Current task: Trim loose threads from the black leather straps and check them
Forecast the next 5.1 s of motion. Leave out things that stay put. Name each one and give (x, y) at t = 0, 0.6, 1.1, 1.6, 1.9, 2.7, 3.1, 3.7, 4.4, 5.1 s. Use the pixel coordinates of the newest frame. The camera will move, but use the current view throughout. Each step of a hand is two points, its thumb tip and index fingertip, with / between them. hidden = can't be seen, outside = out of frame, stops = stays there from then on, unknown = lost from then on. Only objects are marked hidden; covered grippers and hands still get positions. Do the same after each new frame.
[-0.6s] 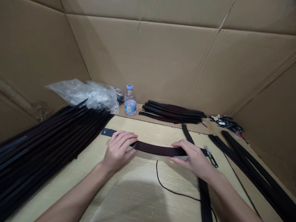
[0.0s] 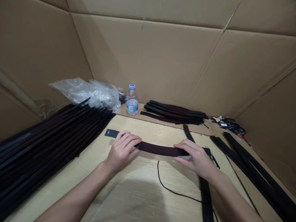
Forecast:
black strap with dark brown sleeve: (157, 150) (159, 151) (160, 152) (158, 153) (159, 153) (159, 150) (159, 150) (177, 111) stops
long black leather strap: (204, 182) (204, 182) (204, 182) (204, 182) (204, 182) (204, 182) (204, 182) (204, 182) (204, 182) outside
thin black cord: (179, 194) (179, 194) (179, 194) (179, 194) (179, 194) (179, 194) (179, 194) (179, 194) (175, 191) (189, 198)
left hand: (140, 146)/(142, 142) (147, 153)/(147, 146) (147, 153)/(148, 148) (149, 155)/(147, 147) (147, 154)/(147, 149) (144, 148)/(147, 145) (146, 148)/(149, 147) (148, 157)/(152, 155) (159, 177)/(161, 175) (160, 172)/(157, 174)
right hand: (175, 157)/(174, 148) (174, 157)/(172, 151) (174, 157)/(171, 152) (173, 158)/(171, 151) (173, 158)/(172, 152) (173, 157)/(170, 149) (172, 156)/(167, 149) (181, 116)/(181, 114) (181, 115)/(180, 110) (200, 167)/(191, 167)

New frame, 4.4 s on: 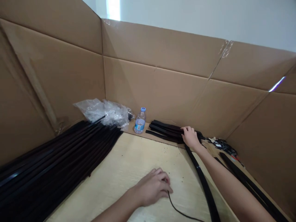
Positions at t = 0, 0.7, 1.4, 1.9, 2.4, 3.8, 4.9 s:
long black leather strap: (205, 185) outside hidden hidden hidden hidden hidden
thin black cord: (186, 215) outside outside hidden hidden hidden hidden
left hand: (171, 198)/(172, 196) (171, 193)/(168, 195) outside unknown
right hand: (182, 135)/(181, 131) (206, 188)/(198, 188) outside unknown

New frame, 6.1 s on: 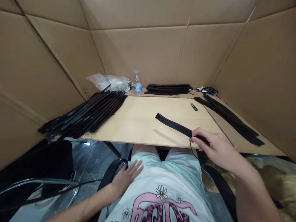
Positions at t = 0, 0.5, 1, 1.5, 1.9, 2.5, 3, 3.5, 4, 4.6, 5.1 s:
long black leather strap: (201, 138) (198, 141) (189, 143) (179, 149) (181, 150) (179, 151) (179, 152) (181, 152) (181, 149) stops
thin black cord: (192, 149) (189, 145) (179, 165) hidden hidden hidden hidden hidden hidden (159, 143) (171, 150)
left hand: (127, 171)/(138, 165) (146, 173)/(154, 164) (174, 146)/(173, 149) (163, 144)/(167, 145) (160, 144)/(168, 145) (162, 145)/(163, 149) (163, 148)/(166, 150) (162, 149)/(166, 151) (156, 146)/(164, 148) (138, 132)/(140, 136) (171, 152)/(170, 139)
right hand: (193, 137)/(194, 141) (190, 138)/(190, 144) (181, 140)/(180, 144) (175, 150)/(171, 147) (171, 157)/(167, 145) (173, 155)/(168, 148) (167, 154)/(166, 151) (167, 153)/(166, 152) (171, 148)/(171, 149) (178, 150)/(179, 149) (177, 149)/(179, 151)

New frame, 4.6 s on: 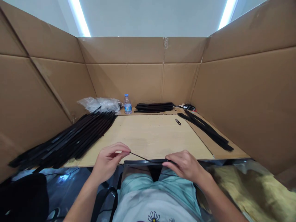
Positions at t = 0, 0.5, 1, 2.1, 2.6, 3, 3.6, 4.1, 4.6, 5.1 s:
long black leather strap: (169, 162) (168, 163) (168, 159) (166, 167) (165, 169) (163, 169) (164, 160) (166, 158) (164, 170) (164, 177)
thin black cord: (147, 160) (159, 166) (163, 173) hidden (148, 165) (147, 165) (144, 160) (143, 151) (156, 168) (156, 172)
left hand: (128, 152)/(130, 155) (159, 168)/(157, 155) (158, 163)/(159, 164) (150, 164)/(155, 166) (148, 164)/(150, 168) (144, 165)/(144, 168) (137, 162)/(137, 164) (129, 149)/(128, 149) (158, 173)/(158, 167) (154, 167)/(156, 173)
right hand: (164, 164)/(166, 164) (163, 164)/(166, 166) (163, 160)/(164, 160) (155, 170)/(161, 170) (152, 172)/(152, 166) (153, 171)/(152, 167) (163, 162)/(159, 159) (165, 160)/(160, 156) (164, 173)/(158, 168) (161, 182)/(158, 173)

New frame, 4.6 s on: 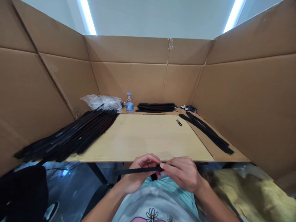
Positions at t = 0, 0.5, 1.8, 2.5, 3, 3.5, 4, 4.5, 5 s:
long black leather strap: (165, 168) (165, 175) (163, 164) (163, 167) (161, 171) (164, 163) (168, 156) (168, 156) (165, 169)
thin black cord: (157, 165) (157, 170) hidden hidden (150, 164) (142, 154) (140, 146) (139, 154) (152, 180)
left hand: (159, 170)/(159, 165) (155, 165)/(157, 170) (153, 165)/(157, 163) (149, 161)/(155, 163) (149, 162)/(151, 165) (130, 151)/(128, 153) (117, 144)/(117, 142) (120, 145)/(120, 144) (157, 171)/(159, 168)
right hand: (165, 171)/(159, 165) (161, 179)/(159, 170) (158, 164)/(161, 167) (156, 170)/(159, 171) (153, 172)/(151, 167) (163, 164)/(159, 160) (168, 158)/(164, 155) (169, 159)/(165, 155) (165, 173)/(161, 167)

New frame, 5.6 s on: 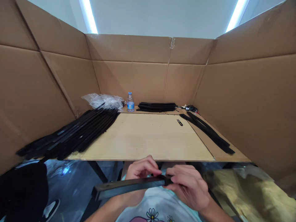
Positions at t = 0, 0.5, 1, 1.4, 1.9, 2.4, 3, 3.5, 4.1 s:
long black leather strap: (169, 181) (167, 171) (169, 169) (169, 169) (172, 172) (174, 174) (173, 174) (171, 171) (171, 171)
thin black cord: (153, 177) (153, 175) (157, 185) (157, 187) (159, 189) (161, 189) (161, 190) (162, 187) (161, 186)
left hand: (162, 178)/(160, 179) (155, 160)/(149, 164) (155, 160)/(152, 162) (155, 162)/(153, 164) (156, 166)/(154, 166) (158, 168)/(154, 168) (159, 168)/(155, 170) (162, 167)/(157, 168) (162, 166)/(155, 171)
right hand: (170, 187)/(170, 180) (158, 169)/(158, 152) (158, 168)/(159, 154) (160, 171)/(160, 157) (161, 174)/(162, 160) (162, 177)/(163, 162) (162, 176)/(165, 163) (162, 161)/(155, 156) (160, 166)/(161, 177)

